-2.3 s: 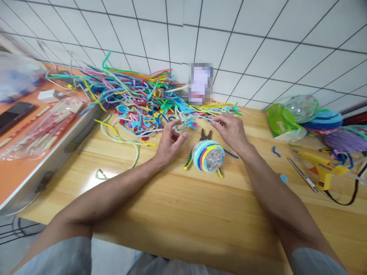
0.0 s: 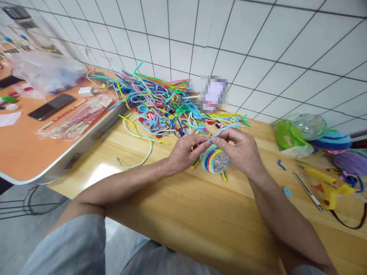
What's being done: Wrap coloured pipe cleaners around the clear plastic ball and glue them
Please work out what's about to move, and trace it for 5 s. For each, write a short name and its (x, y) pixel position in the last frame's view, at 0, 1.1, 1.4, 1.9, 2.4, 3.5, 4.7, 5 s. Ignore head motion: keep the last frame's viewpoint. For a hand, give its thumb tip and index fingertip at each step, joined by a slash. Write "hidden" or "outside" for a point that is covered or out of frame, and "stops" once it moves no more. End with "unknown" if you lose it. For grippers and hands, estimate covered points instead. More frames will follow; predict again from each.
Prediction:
light blue pipe cleaner: (224, 129) (236, 130) (233, 128) (231, 129) (231, 130) (239, 137) (231, 142) (232, 141)
left hand: (212, 143)/(211, 146) (219, 147)/(203, 157) (217, 150)/(210, 148) (217, 149)/(207, 151) (219, 151)/(205, 154) (216, 157)/(209, 159) (211, 164)/(219, 148) (211, 162)/(219, 148)
right hand: (213, 138)/(215, 143) (212, 142)/(215, 148) (212, 137)/(218, 145) (209, 138)/(217, 145) (208, 144)/(216, 150) (222, 145)/(227, 148) (218, 151)/(221, 151) (218, 152)/(220, 151)

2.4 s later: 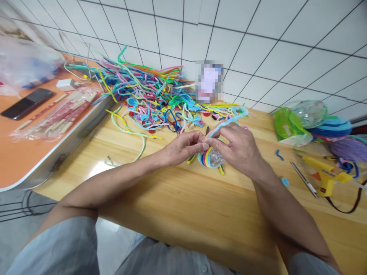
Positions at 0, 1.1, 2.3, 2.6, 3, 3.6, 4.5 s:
light blue pipe cleaner: (228, 121) (236, 128) (228, 134) (229, 134) (229, 134) (232, 139) (236, 140)
left hand: (215, 146)/(201, 149) (212, 151)/(205, 153) (207, 159)/(215, 141) (207, 156)/(215, 142) (208, 156)/(214, 142) (209, 157)/(213, 143) (209, 157)/(210, 157)
right hand: (203, 138)/(211, 144) (219, 138)/(224, 141) (214, 145)/(217, 144) (215, 145)/(217, 144) (212, 148)/(215, 144) stops

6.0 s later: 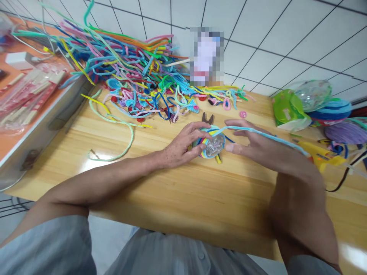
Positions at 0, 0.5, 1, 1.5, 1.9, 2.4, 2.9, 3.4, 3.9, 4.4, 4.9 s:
light blue pipe cleaner: (255, 132) (229, 132) (209, 131) (216, 133) (223, 136) (224, 136) (219, 134) stops
right hand: (221, 146)/(220, 132) (228, 146)/(222, 139) (210, 144)/(208, 138) (217, 146)/(213, 134) (223, 140)/(217, 135) (226, 137)/(216, 134) (225, 136)/(215, 138) (225, 136)/(214, 139) (227, 135)/(215, 138) (227, 135)/(217, 138) (225, 137)/(214, 138)

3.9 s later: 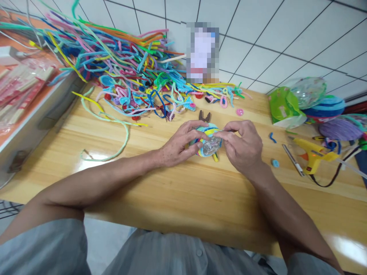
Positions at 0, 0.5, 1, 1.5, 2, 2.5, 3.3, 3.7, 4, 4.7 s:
left hand: (202, 146)/(209, 141) (203, 147)/(209, 143) (201, 146)/(208, 141) (201, 146)/(210, 138) (201, 146)/(205, 140) (201, 146)/(206, 144) (200, 146)/(204, 146) (200, 146)/(204, 146) (201, 147)/(208, 142) (201, 146)/(209, 139)

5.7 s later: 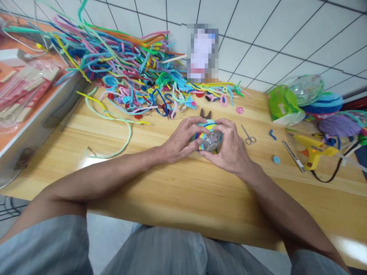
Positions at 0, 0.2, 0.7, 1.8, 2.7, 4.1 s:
light blue pipe cleaner: (214, 128) (213, 129) (210, 133) (211, 137) (211, 136) (222, 135)
left hand: (201, 141)/(209, 134) (201, 145)/(208, 137) (203, 143)/(207, 124) (206, 145)/(210, 127) (207, 145)/(212, 128) (205, 146)/(207, 126)
right hand: (198, 151)/(210, 128) (200, 151)/(209, 131) (200, 153)/(205, 135) (219, 139)/(209, 141) (219, 138)/(208, 140) (299, 144)/(303, 150)

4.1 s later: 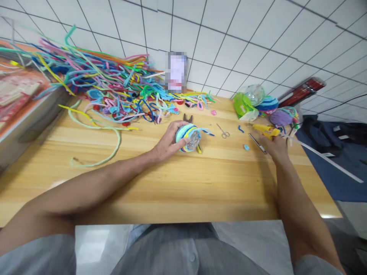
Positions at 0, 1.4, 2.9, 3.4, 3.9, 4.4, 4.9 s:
yellow hot glue gun: (270, 131) (222, 132) stops
right hand: (259, 134)/(263, 138) (213, 144)/(213, 145) (214, 142)/(214, 146) unknown

